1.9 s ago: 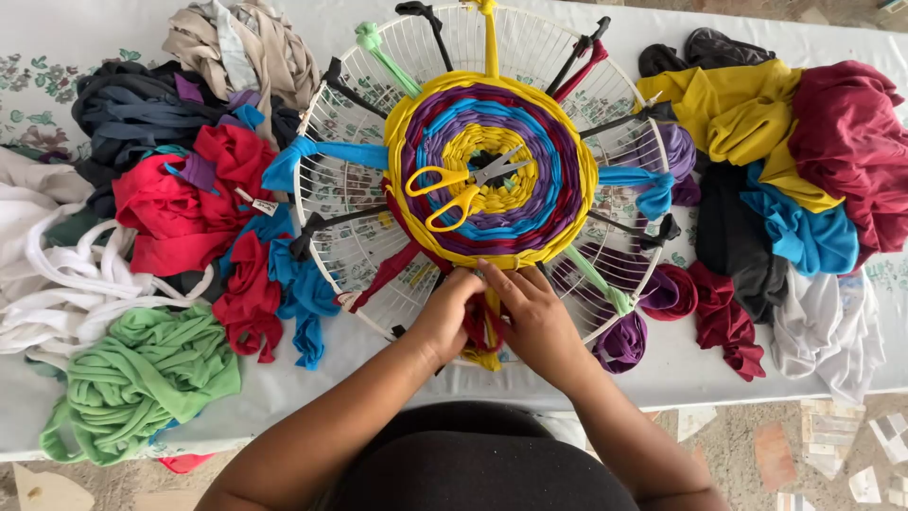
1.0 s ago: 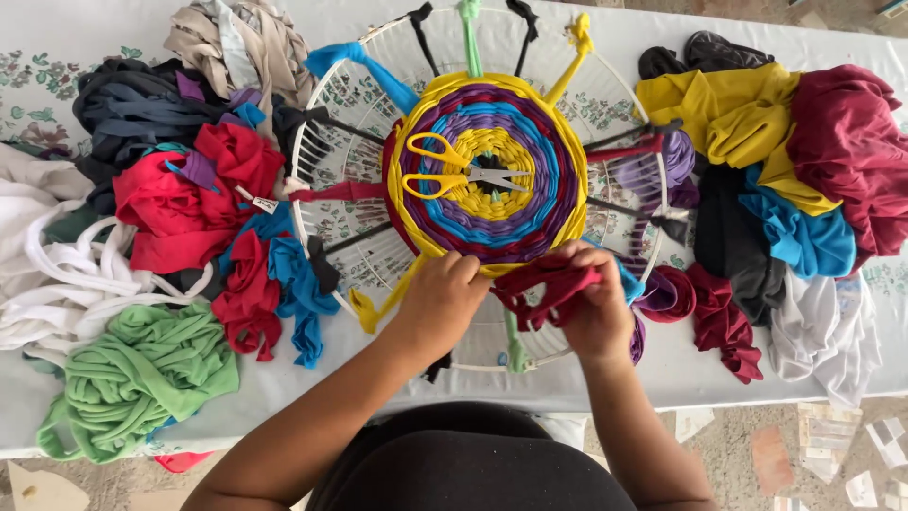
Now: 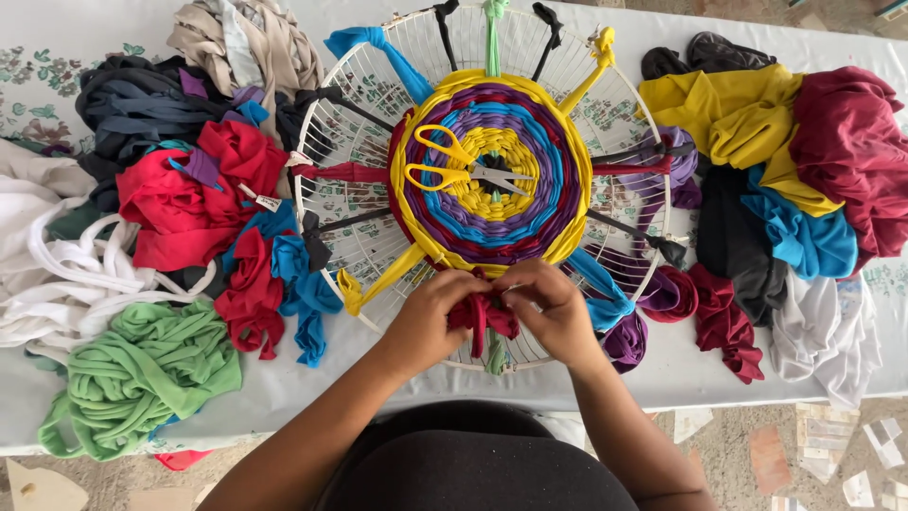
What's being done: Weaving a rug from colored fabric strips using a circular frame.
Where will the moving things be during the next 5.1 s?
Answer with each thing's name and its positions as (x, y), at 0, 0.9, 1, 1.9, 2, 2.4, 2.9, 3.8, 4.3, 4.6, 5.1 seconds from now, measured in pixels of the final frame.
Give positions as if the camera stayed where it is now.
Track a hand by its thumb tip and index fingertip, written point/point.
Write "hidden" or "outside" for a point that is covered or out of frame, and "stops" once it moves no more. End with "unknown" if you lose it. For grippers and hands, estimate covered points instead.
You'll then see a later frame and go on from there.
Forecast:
bunched maroon fabric strip: (482, 315) (478, 319) (480, 320) (599, 291) (558, 309) (532, 330) (499, 355) (570, 303) (554, 304) (527, 333) (497, 342)
yellow-handled scissors: (464, 168) (466, 162) (465, 162) (471, 161) (471, 164) (462, 164) (471, 154) (481, 154) (465, 156) (489, 157) (499, 155)
left hand: (470, 331)/(483, 288) (486, 315)/(498, 294) (476, 316)/(495, 303) (529, 345)/(519, 247) (560, 351)/(554, 261) (543, 346)/(549, 306) (511, 317)/(502, 293) (449, 286)/(451, 262) (545, 339)/(559, 285) (504, 341)/(534, 295) (493, 326)/(499, 278)
right hand: (510, 303)/(504, 284) (486, 337)/(469, 279) (486, 330)/(472, 273) (626, 286)/(596, 248) (603, 282)/(572, 252) (595, 278)/(569, 257) (533, 313)/(520, 287) (565, 297)/(563, 281) (604, 309)/(577, 260) (548, 295)/(531, 277) (521, 345)/(499, 271)

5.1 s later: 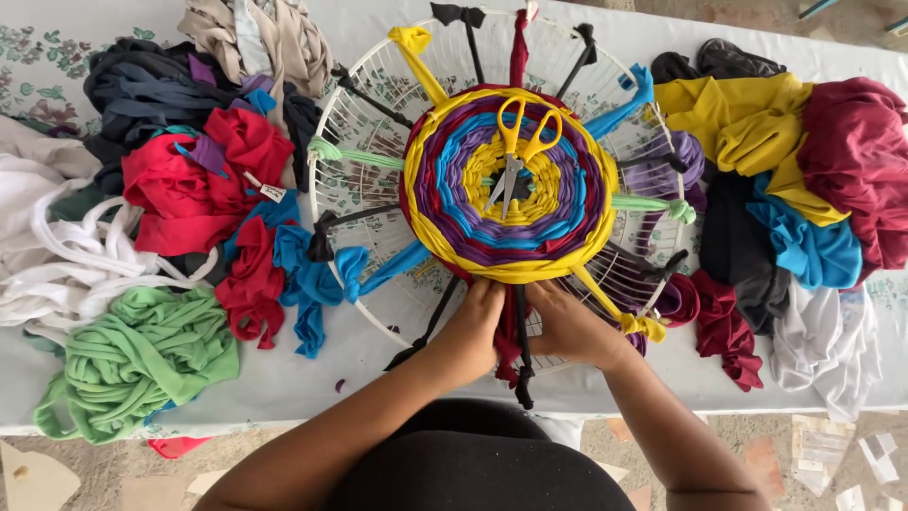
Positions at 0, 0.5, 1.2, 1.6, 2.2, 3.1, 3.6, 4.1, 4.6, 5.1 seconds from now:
round white wire loom with woven rug: (509, 183) (510, 178) (505, 180) (518, 182) (510, 180) (516, 190) (499, 176) (503, 173) (492, 171) (492, 172)
bunched maroon fabric strip: (506, 341) (515, 325) (568, 303) (567, 325) (613, 273) (582, 330) (513, 317) (494, 313) (540, 285) (537, 292)
yellow-handled scissors: (516, 153) (519, 152) (533, 170) (545, 166) (534, 163) (534, 168) (528, 166) (534, 163) (525, 171) (525, 173)
left hand: (503, 324)/(511, 276) (491, 307)/(498, 279) (543, 324)/(555, 269) (547, 334)/(566, 296) (558, 308)/(562, 274) (557, 341)/(575, 310) (490, 312)/(493, 295) (486, 309)/(501, 287) (451, 292)/(440, 248) (529, 322)/(538, 254)
right hand: (530, 345)/(511, 269) (549, 327)/(528, 282) (568, 310)/(576, 287) (565, 323)/(561, 272) (651, 276)/(653, 243) (602, 320)/(583, 295) (521, 353)/(508, 281) (497, 329)/(500, 274) (557, 284)/(547, 264) (580, 303)/(570, 275)

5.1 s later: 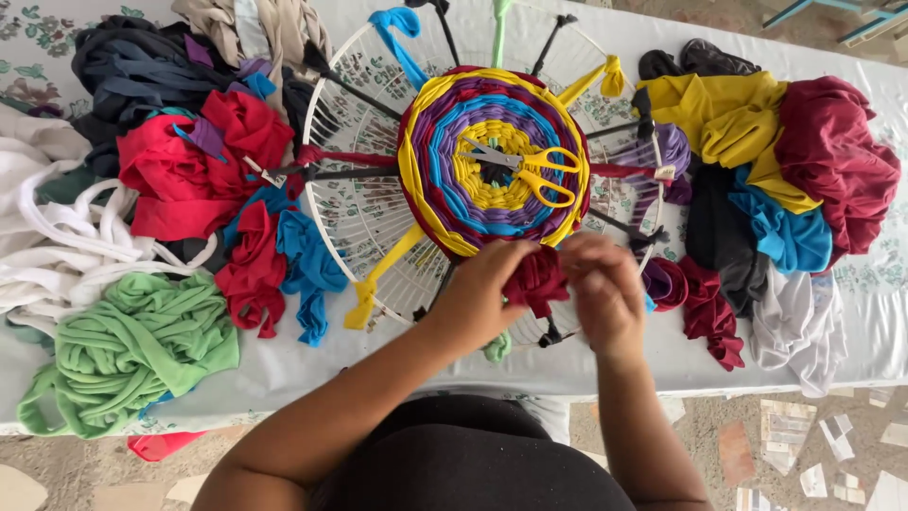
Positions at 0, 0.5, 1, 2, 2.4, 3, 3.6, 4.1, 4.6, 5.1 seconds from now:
bunched maroon fabric strip: (538, 281) (531, 303) (511, 296) (582, 274) (529, 294) (496, 297) (498, 296) (547, 286) (546, 299) (515, 308)
yellow-handled scissors: (525, 165) (521, 162) (519, 165) (507, 185) (510, 187) (504, 187) (497, 184) (493, 191) stops
left hand: (530, 311)/(540, 244) (508, 323)/(511, 286) (510, 305)/(521, 288) (442, 261)/(443, 242) (534, 325)/(533, 263) (487, 301)/(482, 291) (480, 314)/(482, 282) (468, 292)/(458, 261) (534, 315)/(545, 263) (506, 308)/(504, 296)
right hand: (582, 290)/(574, 264) (550, 280)/(548, 254) (517, 317)/(506, 248) (606, 274)/(605, 265) (545, 304)/(543, 274) (535, 290)/(528, 271) (524, 314)/(500, 259) (565, 287)/(564, 267) (563, 295)/(548, 276) (536, 308)/(514, 260)

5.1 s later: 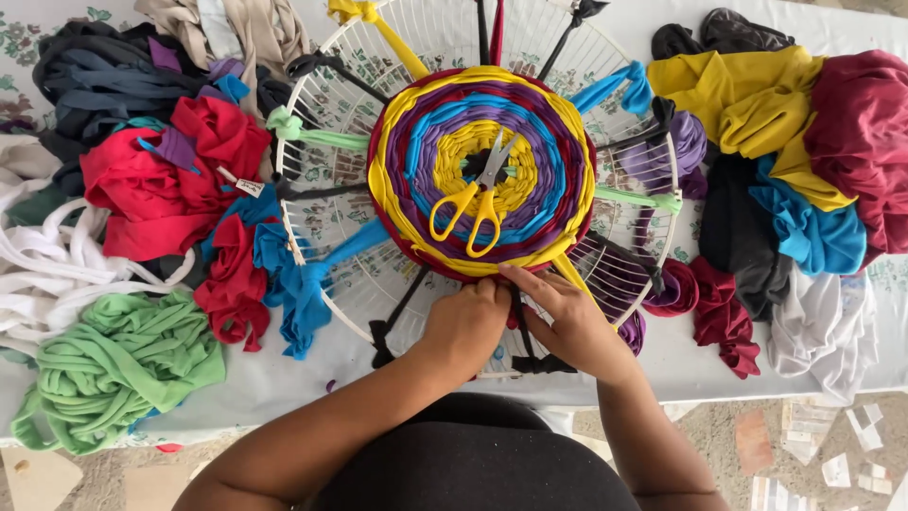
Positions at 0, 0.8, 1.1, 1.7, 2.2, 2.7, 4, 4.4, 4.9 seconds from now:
bunched maroon fabric strip: (511, 312) (526, 307) (627, 254) (527, 296) (505, 314) (496, 307) (623, 251) (559, 277) (528, 327)
yellow-handled scissors: (481, 193) (473, 191) (466, 189) (451, 182) (455, 178) (450, 167) (452, 164) (448, 158) (455, 161)
left hand: (501, 312)/(500, 300) (471, 304)/(476, 260) (442, 306)/(438, 264) (520, 320)/(523, 251) (486, 312)/(486, 307) (491, 317)/(509, 299) (453, 306)/(454, 278) (528, 327)/(518, 241) (507, 327)/(526, 302)
right hand: (530, 315)/(503, 266) (557, 310)/(520, 283) (631, 250)/(634, 233) (541, 322)/(523, 265) (536, 299)/(522, 266) (509, 326)/(486, 268) (668, 237)/(668, 226) (595, 277)/(598, 268) (535, 283)/(525, 266)

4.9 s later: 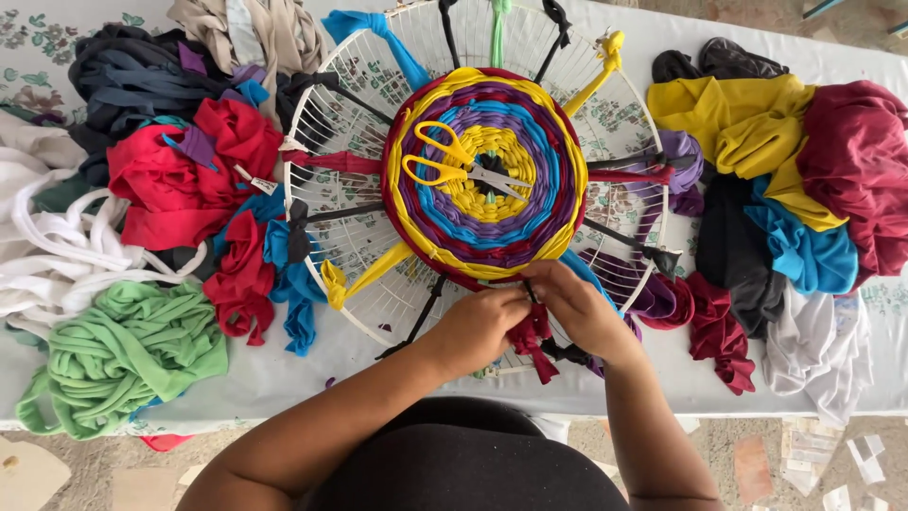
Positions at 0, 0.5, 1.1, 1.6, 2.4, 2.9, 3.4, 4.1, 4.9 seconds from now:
bunched maroon fabric strip: (531, 332) (510, 316) (550, 305) (544, 295) (503, 307) (498, 316) (606, 267) (558, 304) (495, 313)
yellow-handled scissors: (464, 169) (457, 160) (469, 151) (475, 148) (479, 151) (481, 147) (488, 148) (496, 150) (501, 149)
left hand: (509, 332)/(529, 307) (509, 295)/(514, 284) (474, 301)/(482, 271) (530, 338)/(542, 256) (480, 303)/(479, 297) (488, 297)/(484, 290) (478, 304)/(479, 278) (544, 322)/(545, 278) (479, 296)/(480, 285)
right hand: (538, 289)/(529, 273) (515, 335)/(494, 275) (569, 302)/(546, 286) (529, 303)/(544, 260) (501, 344)/(495, 274) (503, 320)/(486, 249) (626, 261)/(627, 256) (561, 320)/(560, 277) (527, 325)/(512, 272)

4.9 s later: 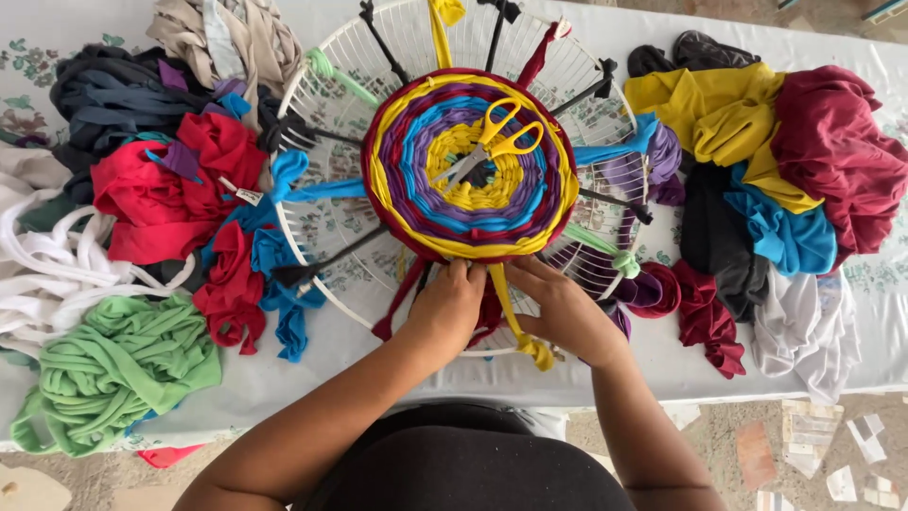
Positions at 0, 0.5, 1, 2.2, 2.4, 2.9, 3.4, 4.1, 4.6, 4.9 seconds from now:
bunched maroon fabric strip: (488, 309) (502, 302) (534, 273) (479, 303) (464, 299) (510, 290) (547, 308) stops
yellow-handled scissors: (488, 146) (493, 140) (493, 147) (496, 161) (491, 163) (494, 158) (498, 160) (500, 161) (491, 157) (492, 157)
left hand: (472, 293)/(472, 282) (491, 308)/(488, 269) (453, 305)/(449, 292) (422, 275)/(421, 269) (419, 288)/(419, 275) (431, 286)/(426, 280) (426, 276)/(431, 261) (429, 255)/(419, 246) (548, 318)/(545, 282) (530, 314)/(534, 287)
right hand: (519, 320)/(502, 268) (505, 311)/(496, 278) (556, 270)/(545, 235) (472, 316)/(462, 290) (471, 314)/(465, 300) (510, 300)/(514, 287) (536, 282)/(541, 283) (539, 324)/(529, 306) (551, 321)/(539, 284) (574, 270)/(560, 260)

